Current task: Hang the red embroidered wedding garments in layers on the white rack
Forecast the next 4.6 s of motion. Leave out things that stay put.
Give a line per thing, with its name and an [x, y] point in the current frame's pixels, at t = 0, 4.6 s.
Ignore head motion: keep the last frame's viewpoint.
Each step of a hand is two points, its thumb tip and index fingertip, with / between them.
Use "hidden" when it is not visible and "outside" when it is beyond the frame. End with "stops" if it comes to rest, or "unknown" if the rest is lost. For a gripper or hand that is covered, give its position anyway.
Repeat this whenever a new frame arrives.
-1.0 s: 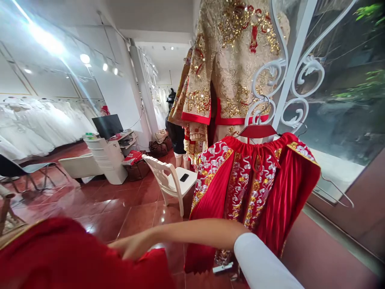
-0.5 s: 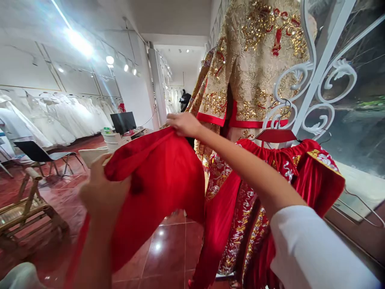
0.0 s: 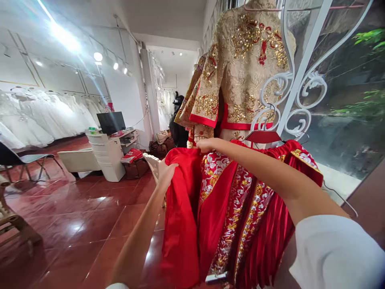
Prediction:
red embroidered wedding jacket: [180, 209] [221, 182]

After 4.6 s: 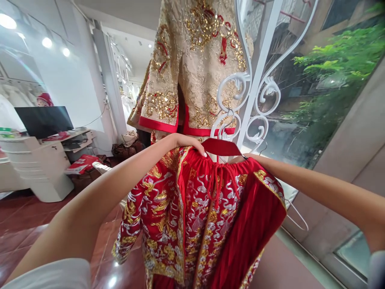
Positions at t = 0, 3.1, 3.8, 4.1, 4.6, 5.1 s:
red embroidered wedding jacket: [171, 213] [214, 221] [204, 213] [191, 212] [182, 212] [189, 226]
left hand: [205, 157]/[206, 161] [204, 155]/[207, 156] [276, 180]/[266, 171] unknown

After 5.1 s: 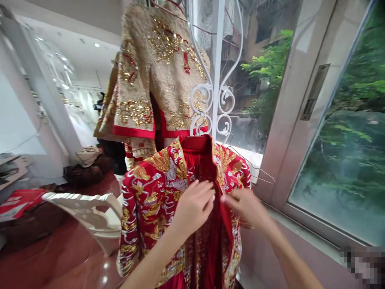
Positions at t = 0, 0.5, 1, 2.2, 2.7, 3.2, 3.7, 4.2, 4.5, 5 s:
red embroidered wedding jacket: [186, 213] [193, 211] [192, 218] [195, 208] [199, 210] [197, 207] [199, 209] [202, 201] [202, 200] [198, 197]
left hand: [207, 195]/[215, 190] [173, 152]/[167, 155] [179, 143]/[175, 152] unknown
right hand: [227, 185]/[233, 197] [225, 154]/[226, 157] [231, 155]/[224, 158] [213, 138]/[209, 150] [220, 145]/[221, 151] [213, 184]/[220, 175] [216, 182]/[222, 188] [202, 187]/[202, 191] [208, 192]/[207, 195] [202, 190]/[201, 193]

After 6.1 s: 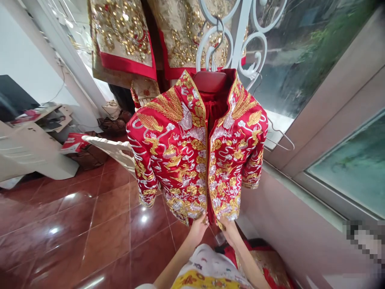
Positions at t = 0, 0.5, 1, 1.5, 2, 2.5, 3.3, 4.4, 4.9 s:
red embroidered wedding jacket: [202, 153] [202, 144] [202, 142] stops
left hand: [206, 213]/[205, 213] [209, 217]/[209, 220] [211, 221]/[210, 224] [210, 220]/[211, 224] [209, 218]/[210, 222] [208, 218]/[208, 216] [208, 217]/[205, 221] [210, 214]/[204, 206] [209, 213]/[203, 206]

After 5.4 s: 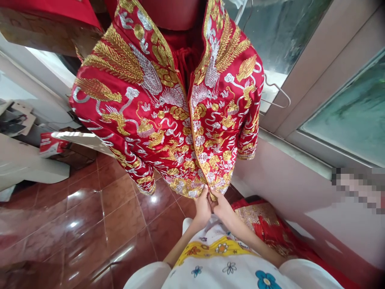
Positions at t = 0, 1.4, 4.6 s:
red embroidered wedding jacket: [183, 112] [188, 114] [179, 139]
left hand: [207, 186]/[204, 182] [205, 190]/[200, 185] [190, 174]/[194, 168]
right hand: [211, 192]/[211, 191] [212, 193]/[212, 201] [196, 12]/[202, 56]

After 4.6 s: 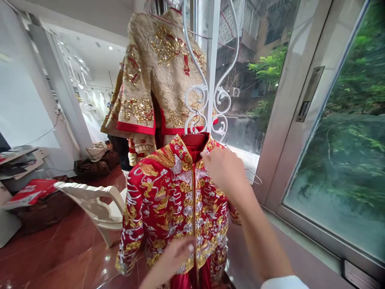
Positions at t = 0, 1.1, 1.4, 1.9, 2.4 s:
red embroidered wedding jacket: [186, 205] [191, 213] [191, 212] [192, 208] [192, 208]
left hand: [189, 242]/[192, 236] [163, 152]/[164, 149] [177, 148]/[168, 154] [162, 155]/[156, 158] [143, 171]/[145, 168]
right hand: [205, 155]/[206, 164] [224, 154]/[222, 152] [224, 154]/[223, 161] [234, 157]/[228, 163] [237, 170]/[235, 171]

